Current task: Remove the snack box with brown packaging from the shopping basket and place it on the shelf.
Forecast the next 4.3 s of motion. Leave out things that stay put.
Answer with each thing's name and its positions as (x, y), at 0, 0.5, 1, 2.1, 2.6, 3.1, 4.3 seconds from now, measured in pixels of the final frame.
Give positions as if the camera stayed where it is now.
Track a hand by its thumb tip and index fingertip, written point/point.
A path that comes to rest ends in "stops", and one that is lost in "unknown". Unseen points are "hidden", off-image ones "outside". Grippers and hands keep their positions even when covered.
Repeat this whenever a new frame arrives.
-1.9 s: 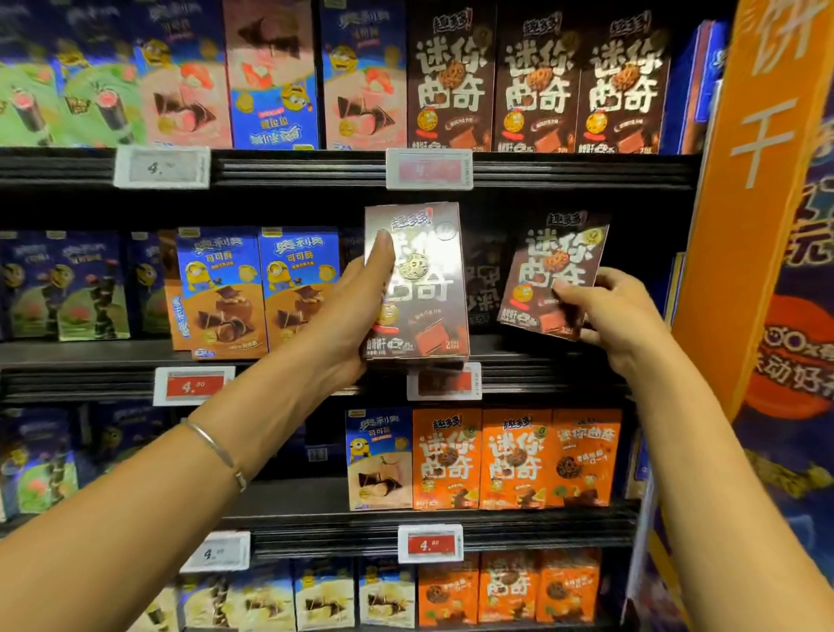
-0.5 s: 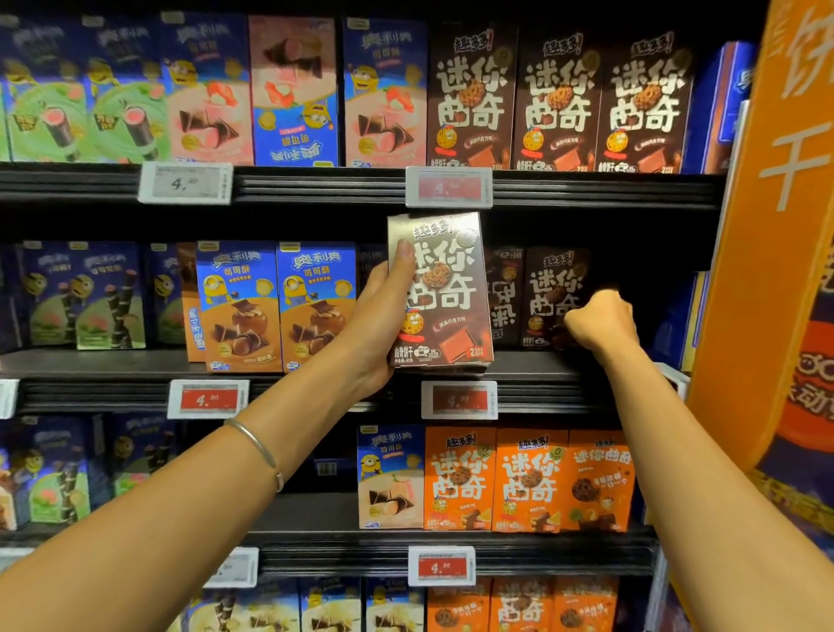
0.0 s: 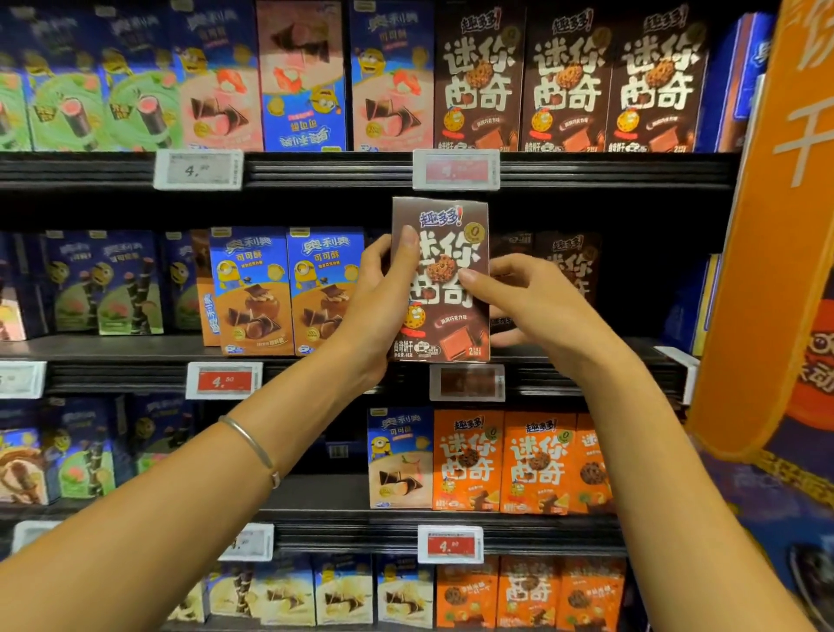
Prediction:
brown mini cookie box: (442, 280) (482, 277) (471, 288) (501, 247) hidden hidden hidden
brown mini cookie box: hidden (395, 279) (355, 271) (397, 284) (478, 287) (539, 288) (508, 285)
left hand: (411, 228)/(399, 236) (367, 255)/(354, 233) (314, 247)/(303, 229) (365, 262)/(357, 245) (449, 267)/(430, 246) (508, 290)/(490, 219) (486, 282)/(476, 215)
right hand: (461, 271)/(470, 270) (504, 269)/(500, 268) (485, 280)/(501, 275) (480, 248)/(475, 264) (503, 286)/(512, 269) (560, 285)/(575, 278) (526, 293)/(544, 287)

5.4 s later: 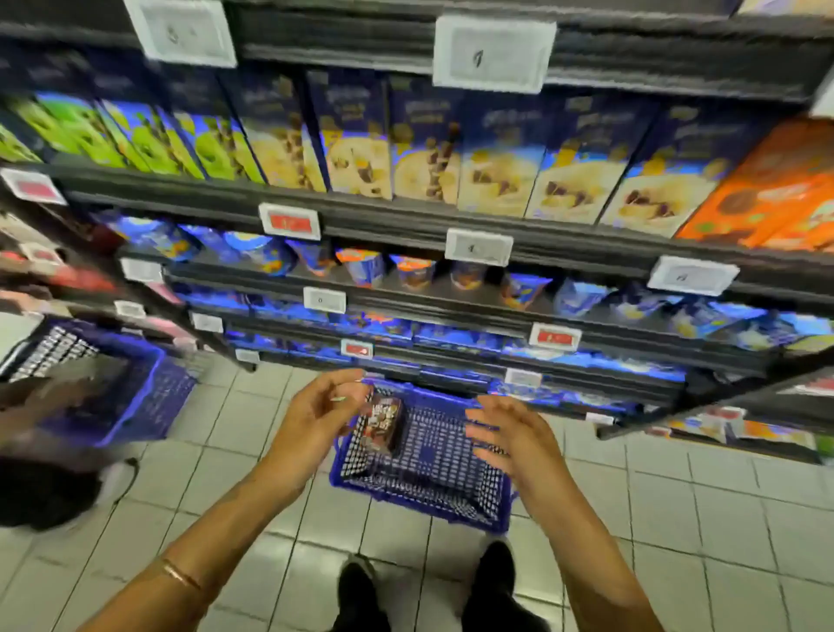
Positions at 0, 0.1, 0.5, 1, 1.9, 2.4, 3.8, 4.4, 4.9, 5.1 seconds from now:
brown mini cookie box: (383, 424) (383, 424) (383, 424) (383, 429) (389, 438) (398, 441) (403, 438) (397, 436) (417, 382) (470, 328)
brown mini cookie box: hidden hidden hidden hidden (372, 420) (379, 428) (387, 422) (377, 421) (371, 347) (394, 277)
left hand: (357, 394)/(365, 377) (339, 424)/(346, 412) (357, 443)/(357, 439) (381, 426)/(381, 420) (389, 444)/(368, 425) (403, 451)/(383, 431) (391, 414)/(396, 435) (387, 414)/(401, 424) (393, 347)/(415, 350) (423, 263)/(432, 274)
right hand: (480, 410)/(474, 406) (448, 432)/(442, 431) (402, 441)/(401, 448) (402, 422)/(396, 433) (415, 411)/(386, 426) (391, 429)/(393, 428) (403, 426)/(395, 434) (398, 426)/(386, 433) (413, 373)/(400, 364) (462, 312)/(438, 300)

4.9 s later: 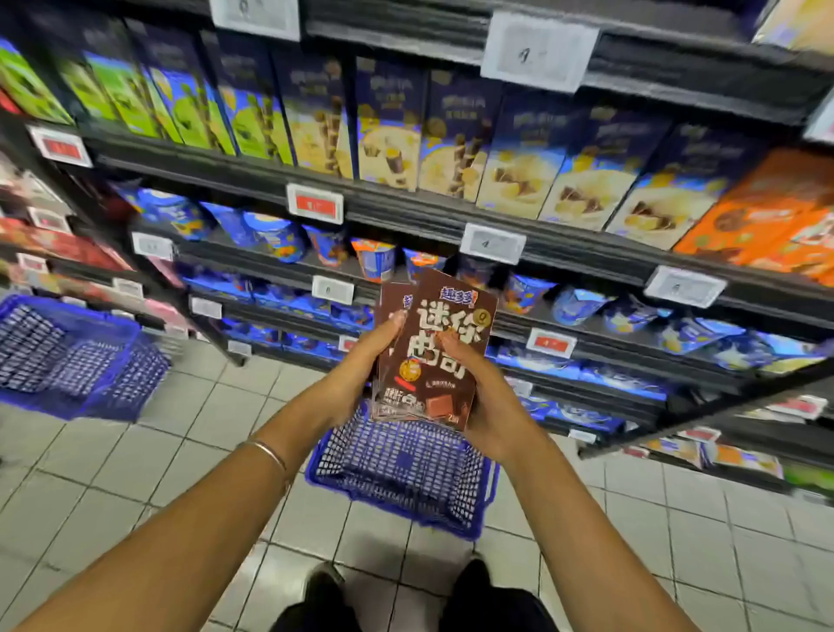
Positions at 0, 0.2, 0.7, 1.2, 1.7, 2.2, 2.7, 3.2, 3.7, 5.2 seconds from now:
brown mini cookie box: (440, 349) (510, 285) hidden hidden hidden hidden hidden hidden hidden hidden
brown mini cookie box: (392, 319) (446, 231) hidden hidden hidden hidden hidden hidden hidden hidden
left hand: (415, 319)/(430, 331) (463, 230)/(460, 252) outside unknown
right hand: (434, 344)/(417, 339) (504, 270)/(473, 267) unknown

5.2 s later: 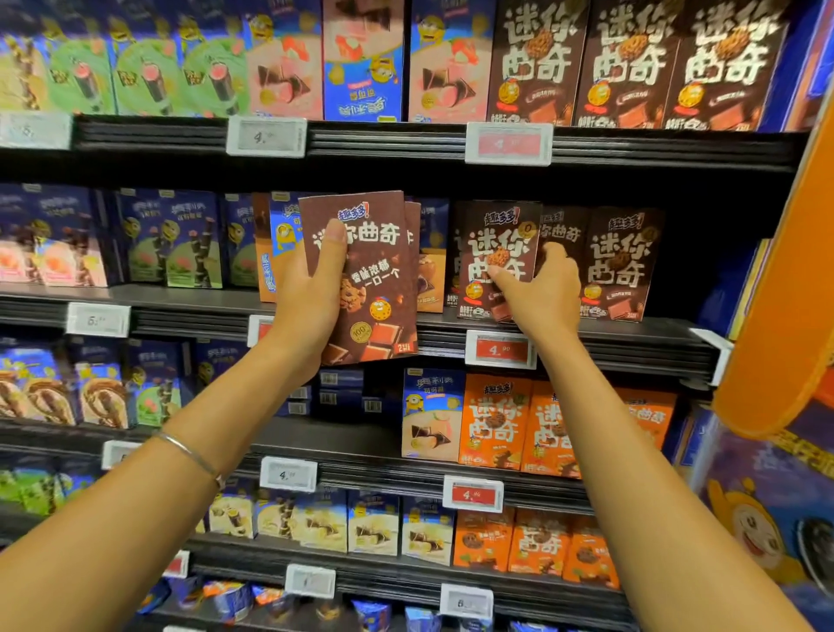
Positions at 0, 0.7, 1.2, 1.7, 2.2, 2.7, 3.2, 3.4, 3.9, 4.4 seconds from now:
brown mini cookie box: (413, 248) (432, 248) (469, 257) (576, 247) (566, 265) (556, 264) stops
brown mini cookie box: (364, 278) (383, 283) (420, 283) (399, 270) (415, 287) (439, 298) (568, 268) (646, 259) (638, 270) (633, 269)
left hand: (334, 221)/(347, 234) (351, 226)/(367, 241) (384, 222)/(415, 243) (364, 213)/(395, 238) (385, 233)/(403, 254) (415, 240)/(427, 257) (521, 212)/(531, 227) (536, 243)/(515, 206) (544, 258)/(513, 175) (564, 261)/(528, 187)
right hand: (492, 263)/(534, 253) (481, 265)/(515, 245) (478, 283)/(476, 268) (618, 253)/(618, 238) (605, 265)/(610, 252) (609, 260)/(617, 250) (577, 285)/(611, 247) (648, 278)/(688, 246) (642, 284)/(675, 253) (610, 280)/(639, 260)

